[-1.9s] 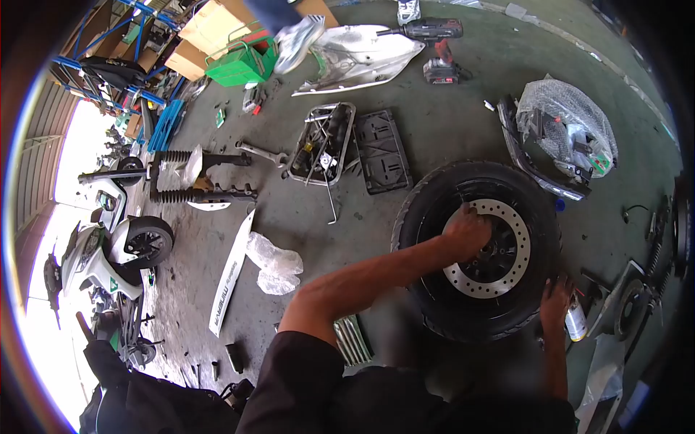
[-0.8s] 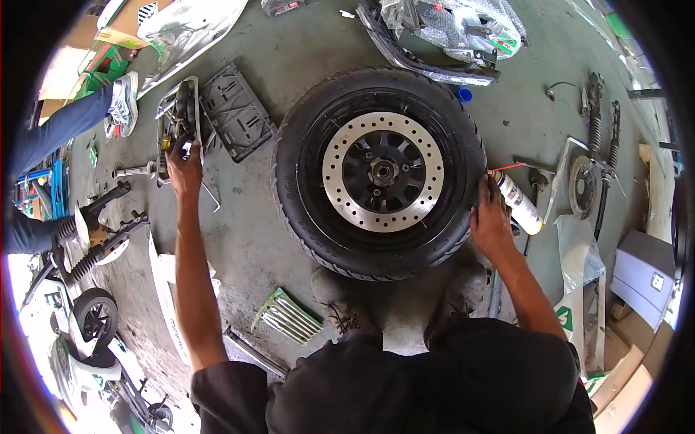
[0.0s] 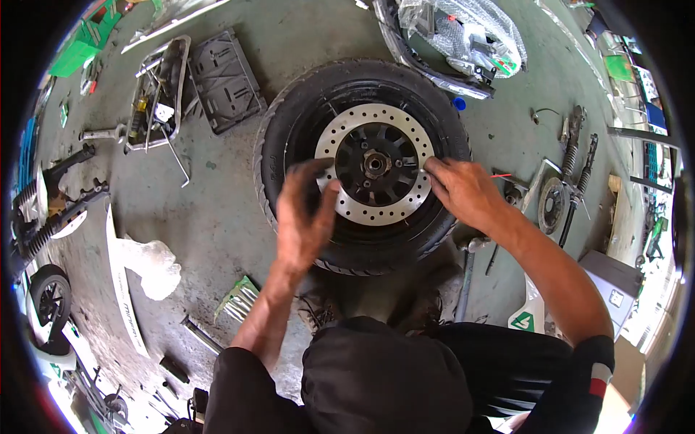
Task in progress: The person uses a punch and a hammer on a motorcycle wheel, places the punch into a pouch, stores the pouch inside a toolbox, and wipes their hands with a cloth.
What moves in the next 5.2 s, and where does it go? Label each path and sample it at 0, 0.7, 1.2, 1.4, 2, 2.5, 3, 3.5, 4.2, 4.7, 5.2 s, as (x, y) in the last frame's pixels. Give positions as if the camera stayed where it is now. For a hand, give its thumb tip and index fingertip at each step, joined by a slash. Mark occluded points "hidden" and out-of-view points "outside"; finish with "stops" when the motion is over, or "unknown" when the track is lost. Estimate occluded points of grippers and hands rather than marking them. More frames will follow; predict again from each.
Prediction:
silver L-shaped hex key: (425, 170) (404, 163) (394, 166) (373, 182) (373, 201) (372, 215) (370, 207) (363, 149) (376, 202) (383, 182) (336, 179)
left hand: (339, 184)/(330, 167) (281, 186)/(256, 168) (278, 181)/(247, 169) (280, 180)/(248, 168) (277, 180)/(248, 167) (279, 184)/(244, 167) (367, 226)/(377, 245) (302, 189)/(306, 188) (293, 186)/(321, 183) (272, 198)/(312, 193) (300, 189)/(336, 188)
right hand: (435, 180)/(431, 167) (424, 172)/(411, 160) (409, 176)/(402, 165) (392, 188)/(382, 176) (387, 188)/(373, 178) (368, 193)/(374, 194) (372, 194)/(368, 184) (361, 166)/(373, 155) (389, 221)/(391, 217) (400, 177)/(407, 176) (362, 199)/(348, 190)

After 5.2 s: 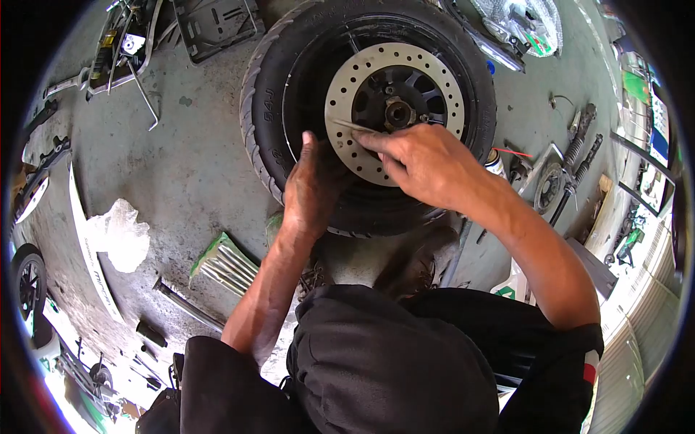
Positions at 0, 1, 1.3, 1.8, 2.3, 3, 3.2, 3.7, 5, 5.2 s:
silver L-shaped hex key: (354, 127) (366, 123) (366, 123) (371, 128) (374, 128) (408, 131) (448, 131) (449, 118) (446, 123) (447, 124)
left hand: (305, 135)/(346, 136) (337, 142)/(299, 115) (343, 125)/(349, 72) (346, 124)/(355, 111) (349, 121)/(364, 111) (373, 147)/(378, 134) (437, 153)/(435, 139) (442, 120)/(455, 130) (438, 121)/(447, 124) (437, 119)/(447, 124)
right hand: (387, 158)/(369, 143) (404, 116)/(403, 95) (422, 110)/(423, 84) (397, 153)/(398, 152) (396, 133)/(383, 136) (430, 114)/(418, 131) (461, 128)/(467, 121) (471, 124)/(472, 118) (461, 116)/(469, 119) (465, 125)/(462, 98)

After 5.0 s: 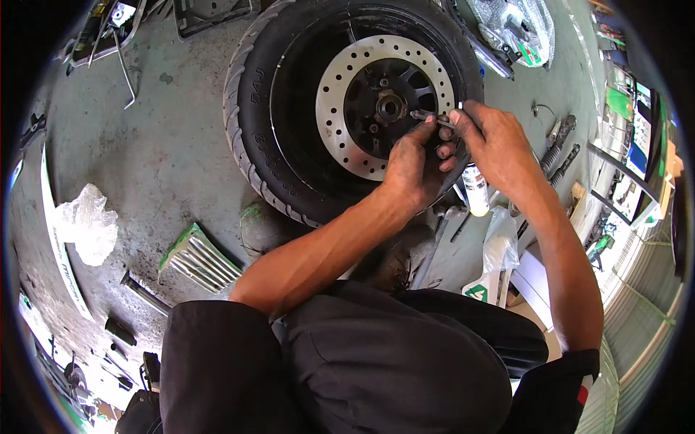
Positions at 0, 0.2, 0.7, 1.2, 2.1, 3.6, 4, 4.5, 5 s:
silver L-shaped hex key: (441, 120) (443, 122) (446, 122) (446, 125) (430, 118) (416, 118) (424, 121) (418, 120) (412, 110)
metal-handled hammer: (437, 237) (437, 237) (437, 237) (437, 237) (437, 237) (458, 241) (498, 193) (480, 159) (477, 159)
left hand: (431, 118)/(440, 122) (430, 116)/(440, 122) (430, 116)/(438, 121) (429, 117)/(439, 126) (454, 162)/(461, 172) (419, 124)/(408, 125) (427, 128)/(413, 119) (419, 123)/(409, 112) (415, 113)/(408, 99)
right hand: (458, 114)/(464, 119) (463, 124)/(462, 97) (474, 134)/(466, 114) (462, 135)/(469, 131) (438, 121)/(444, 114) (449, 243)/(452, 239) (488, 197)/(480, 181) (479, 168)/(474, 153) (474, 171)/(469, 156)

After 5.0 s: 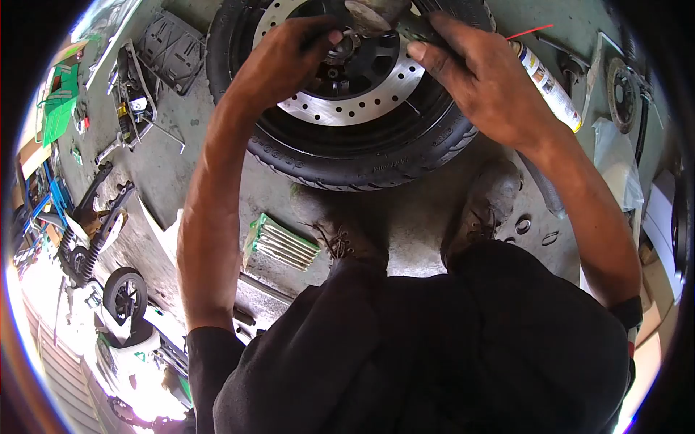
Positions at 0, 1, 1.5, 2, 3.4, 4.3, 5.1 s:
metal-handled hammer: (419, 30) (430, 22) (431, 18) (428, 24) (434, 12) (399, 36) (402, 33)
left hand: (337, 36)/(337, 27) (343, 40)/(342, 35) (350, 46)/(351, 45) (346, 42)/(345, 41) (351, 46)/(350, 44) (359, 47)/(357, 50) (352, 49)/(351, 45)
right hand: (413, 48)/(425, 35) (427, 39)/(428, 36) (422, 40)/(414, 17) (408, 38)/(416, 12) (428, 44)/outside (401, 69)/(409, 25) (407, 65)/(417, 27)

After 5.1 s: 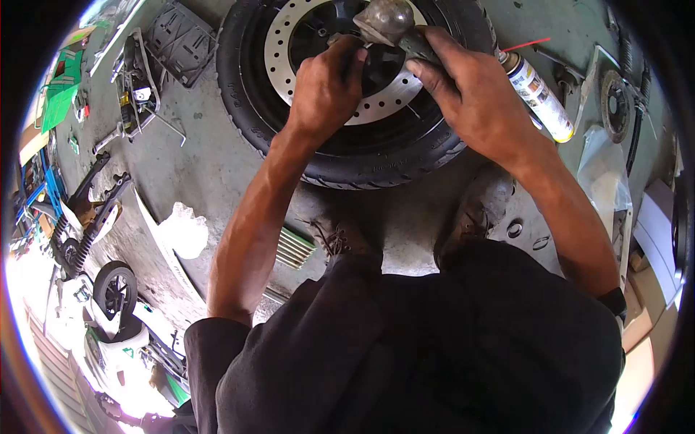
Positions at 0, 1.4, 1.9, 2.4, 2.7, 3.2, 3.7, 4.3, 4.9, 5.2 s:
silver L-shaped hex key: (366, 46) (363, 39) (362, 36) (308, 22) (310, 30) (311, 31) (312, 33) (307, 28) (306, 28) (295, 32)
metal-handled hammer: (410, 40) (440, 41) (421, 38) (456, 45) (453, 44) (442, 38) (373, 11) (338, 20) (344, 16) (508, 86)
left hand: (363, 52)/(361, 49) (347, 46)/(355, 28) (342, 40)/(364, 24) (296, 30)/(296, 21) (298, 39)/(299, 29) (299, 43)/(302, 34) (296, 46)/(300, 32) (287, 34)/(297, 22) (284, 36)/(293, 25) (302, 35)/(286, 25)
right hand: (415, 70)/(426, 36) (433, 70)/(444, 35) (419, 69)/(427, 36) (443, 63)/(454, 45) (442, 63)/(450, 46) (432, 61)/(445, 43) (366, 34)/(374, 8) (341, 40)/(357, 15) (343, 38)/(361, 19) (492, 108)/(506, 75)

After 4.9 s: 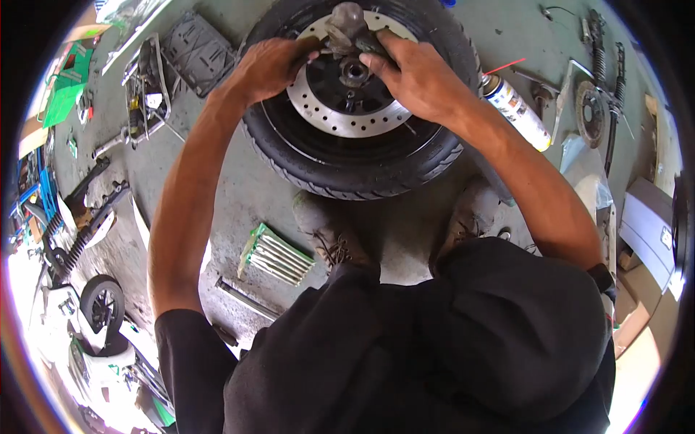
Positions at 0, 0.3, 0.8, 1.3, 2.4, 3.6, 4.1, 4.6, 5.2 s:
silver L-shaped hex key: (324, 51) (315, 53) (299, 45) (310, 61) (326, 47) (352, 67) stops
metal-handled hammer: (365, 41) (488, 97) (517, 187) (510, 182) (519, 172) (500, 197) stops
left hand: (306, 55)/(314, 47) (324, 55)/(309, 46) (297, 22)/(274, 39) (306, 70)/(287, 75) (354, 4)/(310, 9) (376, 90)/(291, 56) (370, 90)/(296, 57) stops
right hand: (364, 59)/(376, 45) (478, 117)/(489, 91) (517, 197)/(520, 183) (512, 187)/(515, 172) (519, 179)/(523, 167) (383, 62)/(374, 55) (393, 61)/(375, 54) (388, 58)/(367, 53) (387, 58)/(363, 50)

